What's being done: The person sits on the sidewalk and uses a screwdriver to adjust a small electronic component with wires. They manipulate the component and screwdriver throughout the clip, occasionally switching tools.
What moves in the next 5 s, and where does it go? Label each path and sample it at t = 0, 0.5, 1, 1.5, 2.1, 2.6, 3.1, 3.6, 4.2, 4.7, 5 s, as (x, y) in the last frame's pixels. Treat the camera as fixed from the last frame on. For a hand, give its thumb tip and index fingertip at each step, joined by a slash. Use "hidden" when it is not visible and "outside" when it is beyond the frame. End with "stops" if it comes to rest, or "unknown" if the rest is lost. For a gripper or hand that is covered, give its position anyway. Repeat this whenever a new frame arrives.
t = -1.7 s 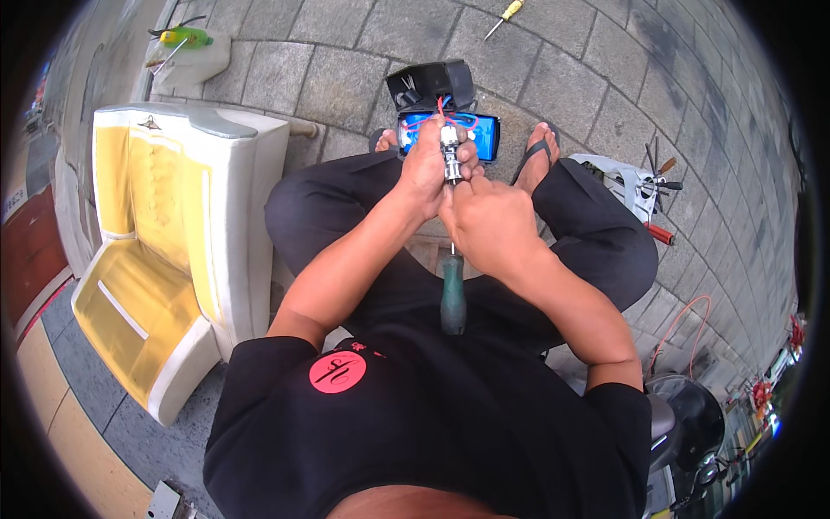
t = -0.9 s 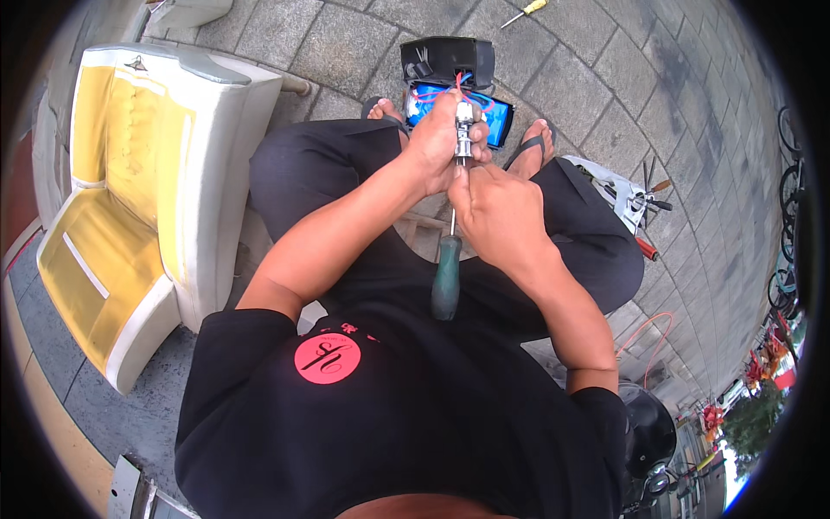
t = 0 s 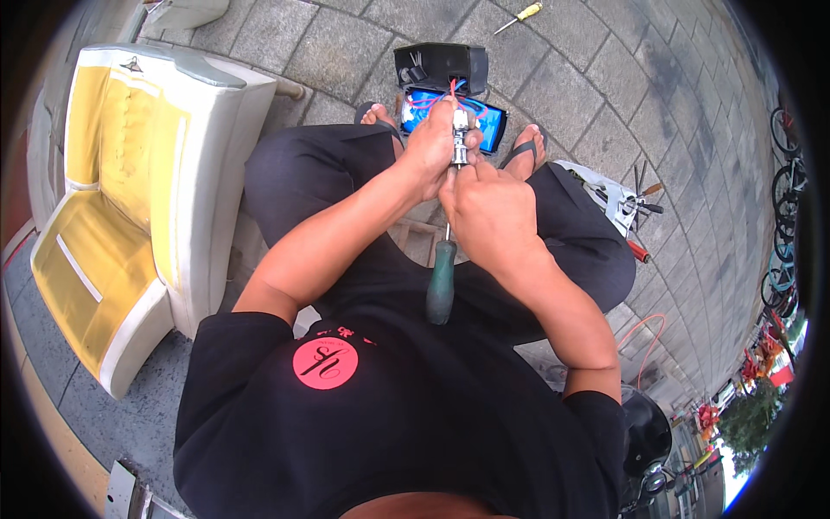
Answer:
right hand: (452, 181)/(471, 188) (457, 178)/(476, 188) (447, 176)/(449, 181) (447, 173)/(456, 182) (446, 171)/(451, 186) (445, 176)/(458, 190) (445, 179)/(458, 193) (446, 176)/(457, 195) (445, 177)/(453, 197) (445, 172)/(455, 190) (445, 172)/(455, 183)

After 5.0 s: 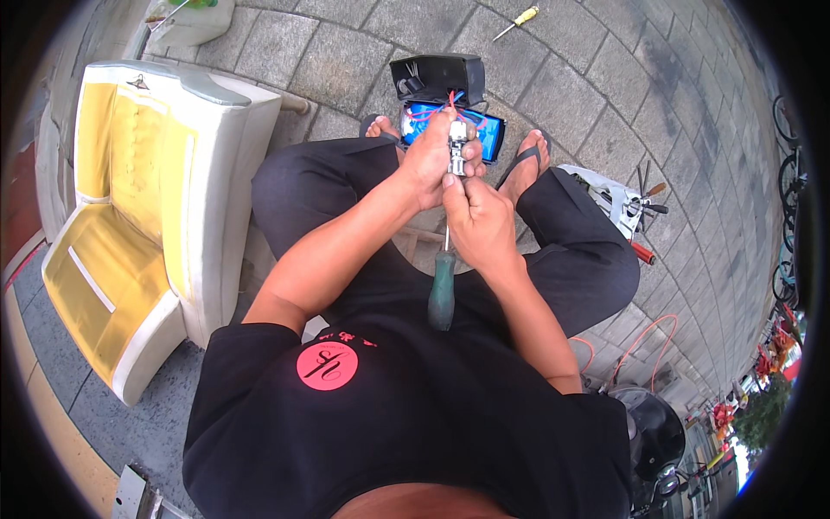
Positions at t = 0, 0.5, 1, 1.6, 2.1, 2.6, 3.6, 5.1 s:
right hand: (445, 183)/(456, 194) (444, 185)/(461, 202) (450, 188)/(463, 203) (443, 188)/(453, 207) (443, 191)/(452, 204) (441, 188)/(460, 211) stops

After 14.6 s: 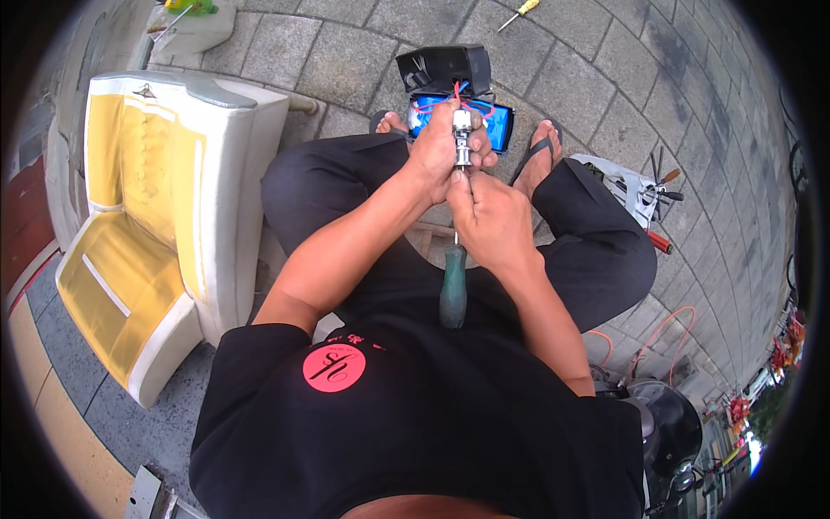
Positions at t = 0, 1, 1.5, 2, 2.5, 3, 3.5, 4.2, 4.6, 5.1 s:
silver wired ignition switch with key: (462, 138) (462, 137) (464, 136) (463, 136) (465, 138) (466, 140) (467, 137) (462, 145) (451, 124) (462, 134)
green-handled screwdriver: (455, 254) (459, 255) (462, 252) (463, 252) (461, 254) (460, 255) (461, 253) (466, 231) (469, 218) (480, 222)
left hand: (457, 99)/(474, 123) (455, 98)/(475, 121) (458, 98)/(478, 121) (455, 98)/(478, 120) (457, 99)/(478, 122) (460, 99)/(480, 124) (459, 96)/(496, 120) (456, 100)/(500, 122) (447, 86)/(468, 105) (435, 93)/(478, 111)
right hand: (457, 183)/(470, 197) (461, 180)/(481, 192) (457, 180)/(475, 195) (456, 179)/(472, 196) (457, 179)/(471, 193) (458, 176)/(469, 194) (492, 124)/(497, 165) (466, 112)/(467, 144) (529, 133)/(533, 148) (467, 222)/(465, 217)

